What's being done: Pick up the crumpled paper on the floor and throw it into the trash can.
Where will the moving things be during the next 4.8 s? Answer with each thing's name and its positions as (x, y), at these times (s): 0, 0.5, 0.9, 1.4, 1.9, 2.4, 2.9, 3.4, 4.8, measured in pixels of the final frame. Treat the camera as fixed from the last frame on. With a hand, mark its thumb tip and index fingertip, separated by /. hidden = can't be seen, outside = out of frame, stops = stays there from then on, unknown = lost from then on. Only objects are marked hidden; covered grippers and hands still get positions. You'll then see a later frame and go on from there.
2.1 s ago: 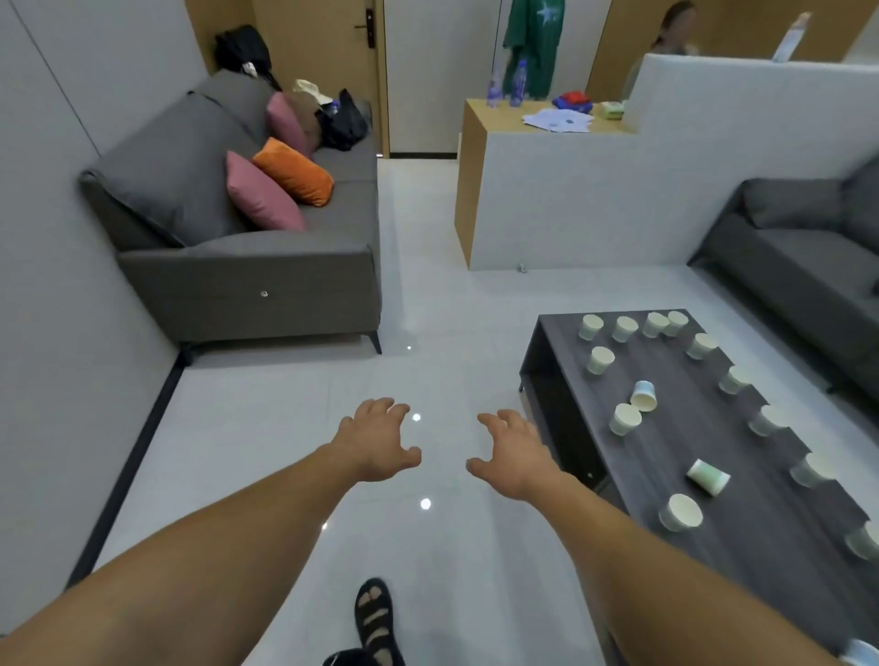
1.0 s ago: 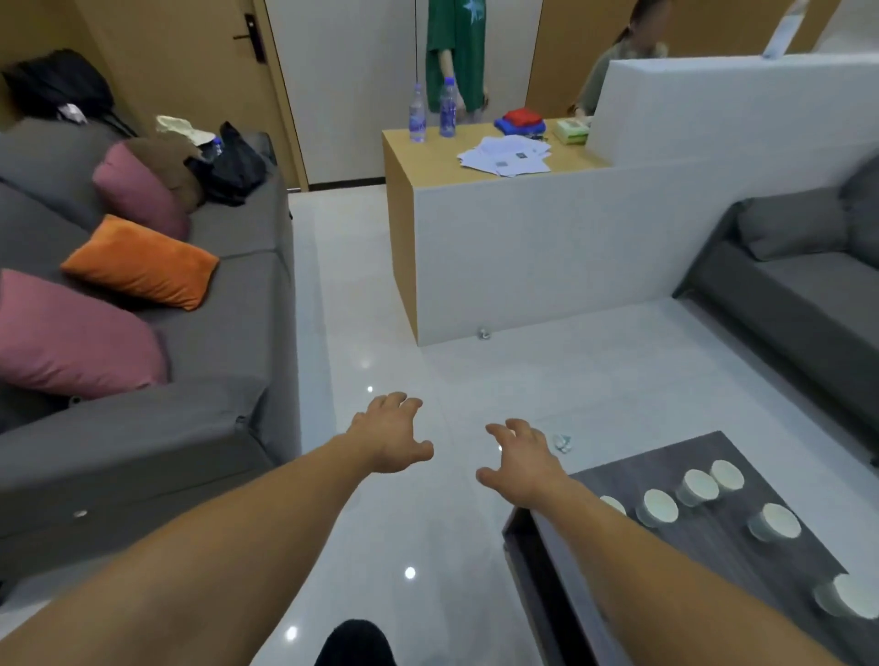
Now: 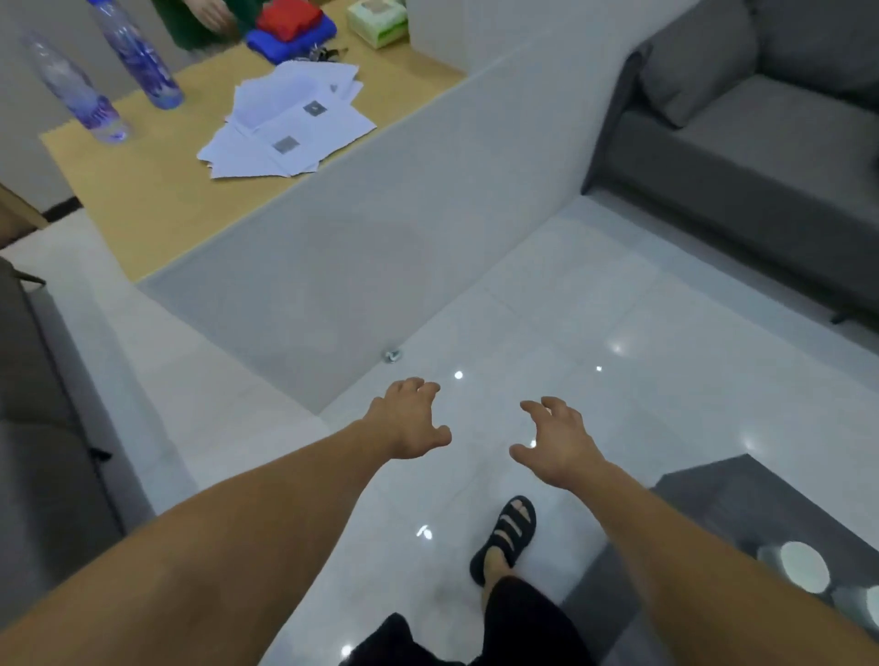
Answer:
crumpled blue-white paper: (539, 469) (539, 469) (536, 468) (479, 418) (394, 406) (392, 415) (392, 419) (330, 488) hidden
crumpled blue-white paper: (391, 356) (391, 356) (391, 356) (391, 356) (391, 356) (391, 356) (398, 381) (335, 450) hidden
left hand: (447, 428)/(434, 380) (505, 400)/(499, 380) (498, 446)/(496, 430) (486, 419)/(484, 414) (401, 402)/(388, 400) (393, 409)/(381, 411) (393, 415)/(381, 419) (331, 480)/(312, 499) unknown
right hand: (513, 443)/(526, 399) (538, 426)/(550, 406) (532, 473)/(542, 458) (474, 428)/(476, 411) (430, 386)/(421, 361) (400, 372)/(387, 358) (399, 384)/(394, 382) (341, 454)/(336, 453) unknown

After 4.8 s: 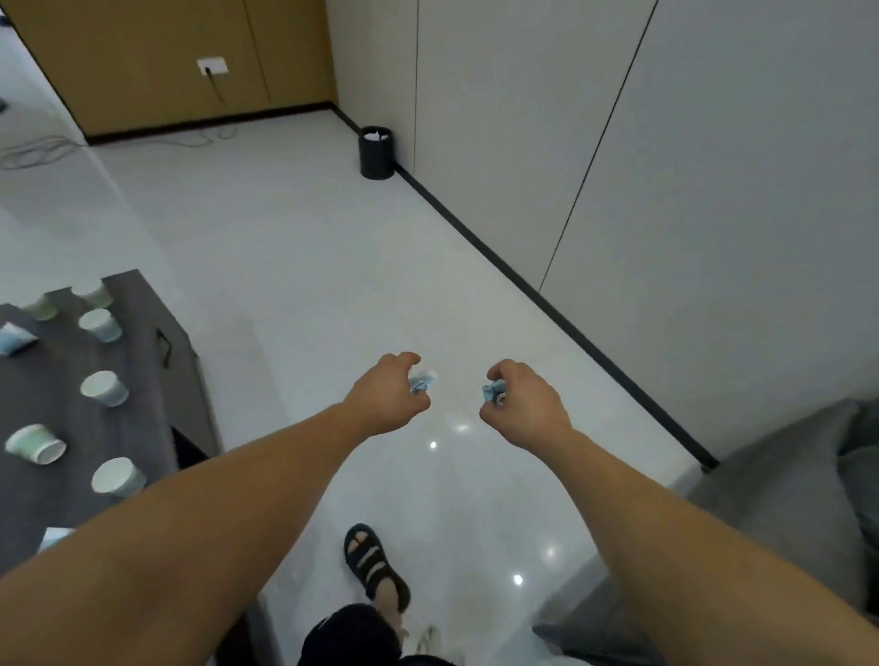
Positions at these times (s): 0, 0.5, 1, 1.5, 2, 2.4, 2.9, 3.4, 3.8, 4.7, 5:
crumpled blue-white paper: (420, 382) (347, 233) (309, 155) (292, 101) (301, 67) (303, 44) (306, 22) (328, 7) (351, 25) hidden hidden
crumpled blue-white paper: (493, 391) (399, 244) (354, 160) (332, 108) (332, 77) (334, 52) (331, 32) (351, 22) (365, 37) (378, 118) (378, 118)
left hand: (423, 392)/(415, 354) (347, 236)/(340, 215) (312, 157)/(302, 143) (292, 102)/(284, 92) (301, 67)/(295, 59) (304, 44)/(298, 39) (305, 21)/(303, 17) (328, 7)/(326, 3) (349, 23)/(351, 22) (367, 130)/(369, 129) (367, 97)/(368, 96)
right hand: (489, 396)/(491, 376) (394, 251)/(396, 237) (353, 161)/(351, 153) (329, 107)/(328, 101) (328, 76)/(329, 71) (330, 48)/(330, 46) (326, 30)/(328, 26) (345, 19)/(349, 17) (360, 32)/(365, 32) (376, 132)/(383, 132) (370, 101)/(380, 102)

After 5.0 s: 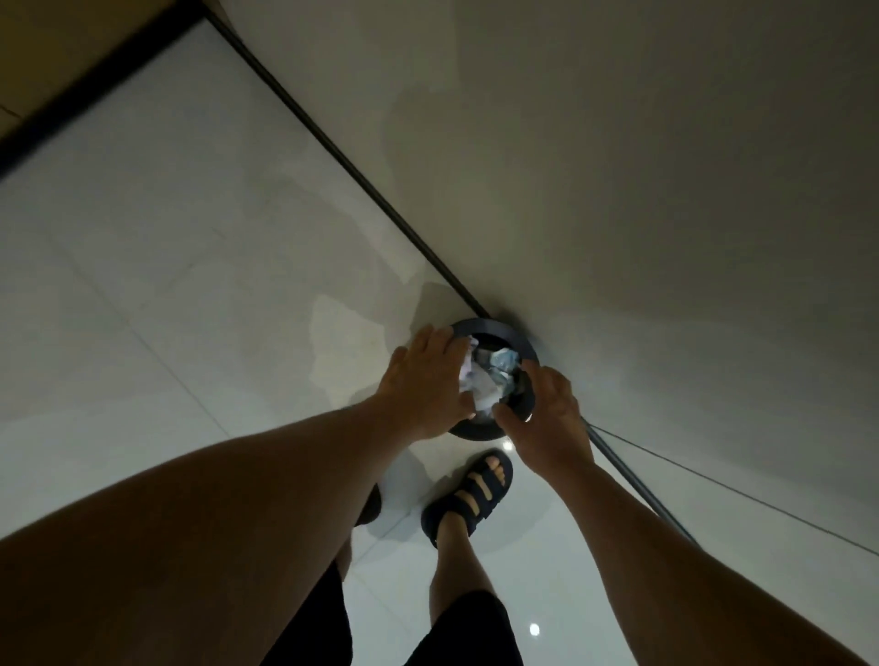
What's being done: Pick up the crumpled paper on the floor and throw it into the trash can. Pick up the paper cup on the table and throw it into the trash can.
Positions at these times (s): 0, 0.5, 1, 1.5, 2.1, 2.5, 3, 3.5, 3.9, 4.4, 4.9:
left hand: (475, 388)/(462, 327) (530, 503)/(571, 350) unknown
right hand: (495, 405)/(528, 360) (607, 571)/(753, 483) unknown

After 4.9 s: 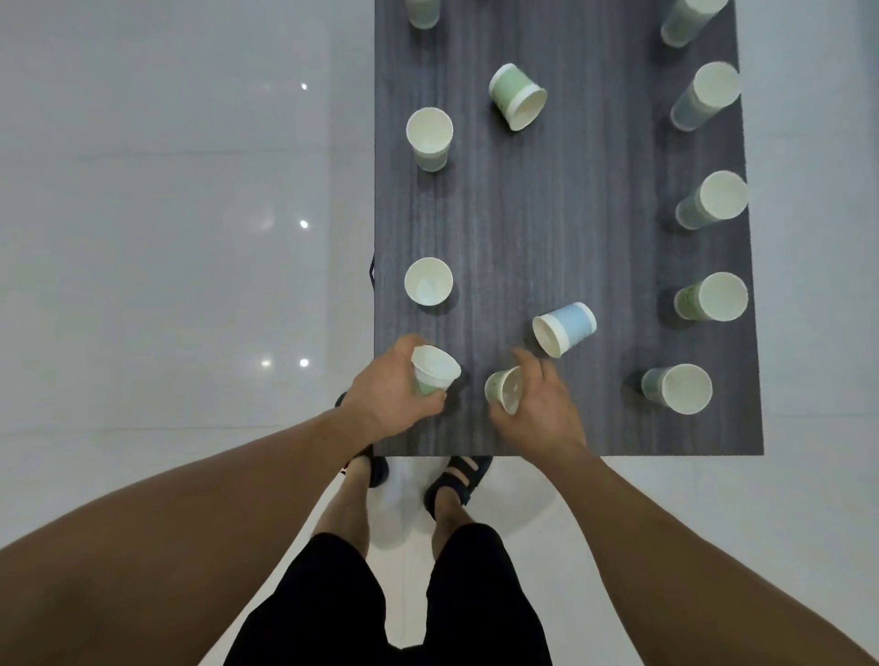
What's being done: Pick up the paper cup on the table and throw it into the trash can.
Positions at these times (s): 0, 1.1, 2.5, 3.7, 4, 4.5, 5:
green and white paper cup: (433, 369) outside outside outside outside stops
green and white paper cup: (504, 389) outside outside outside stops
left hand: (445, 397)/(426, 346) outside outside outside outside outside outside
right hand: (491, 401)/(515, 351) outside outside outside outside outside outside

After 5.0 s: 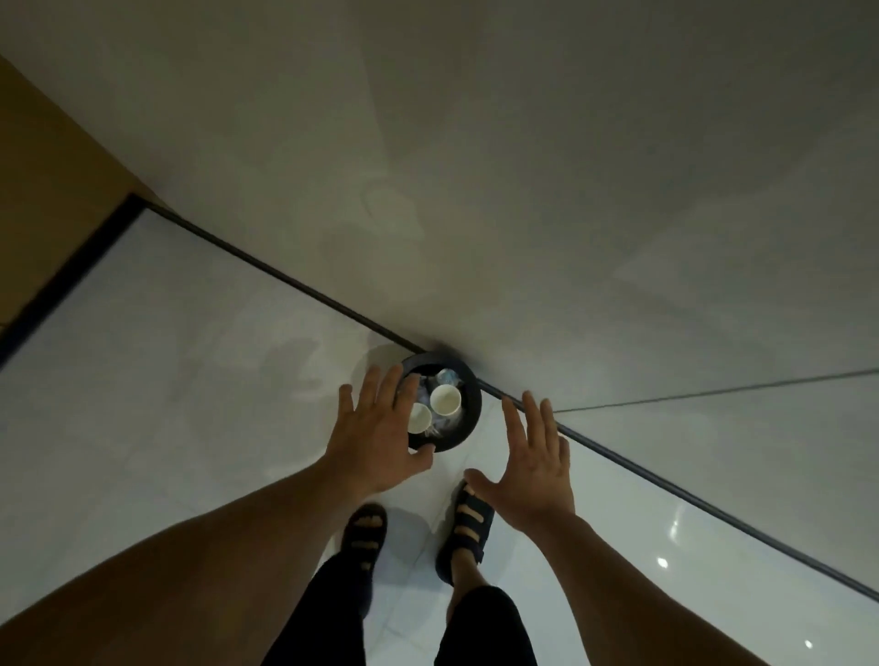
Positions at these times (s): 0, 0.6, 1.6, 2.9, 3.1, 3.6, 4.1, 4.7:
left hand: (435, 443)/(412, 368) outside/(706, 647) unknown
right hand: (462, 465)/(508, 396) outside unknown

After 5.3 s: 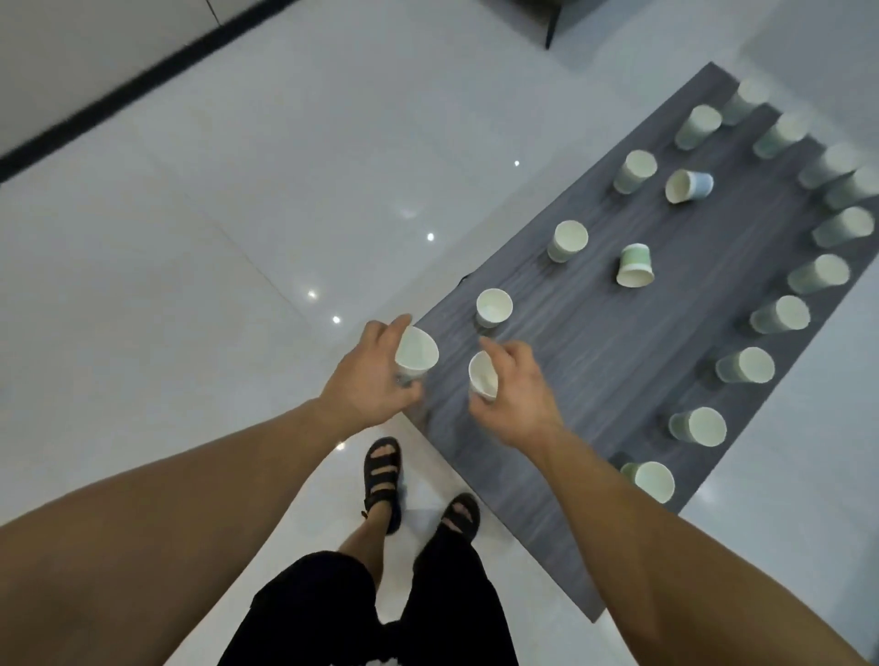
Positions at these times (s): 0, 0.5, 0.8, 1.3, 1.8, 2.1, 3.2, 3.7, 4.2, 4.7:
blue and white paper cup: (413, 353) (89, 427) outside outside outside outside outside outside outside outside
blue and white paper cup: (483, 375) (252, 389) outside outside outside outside outside outside outside outside
left hand: (422, 385)/(406, 314) (135, 454)/(32, 371) outside outside outside outside outside outside outside outside
right hand: (472, 393)/(483, 338) (258, 418)/(235, 338) outside outside outside outside outside outside outside outside

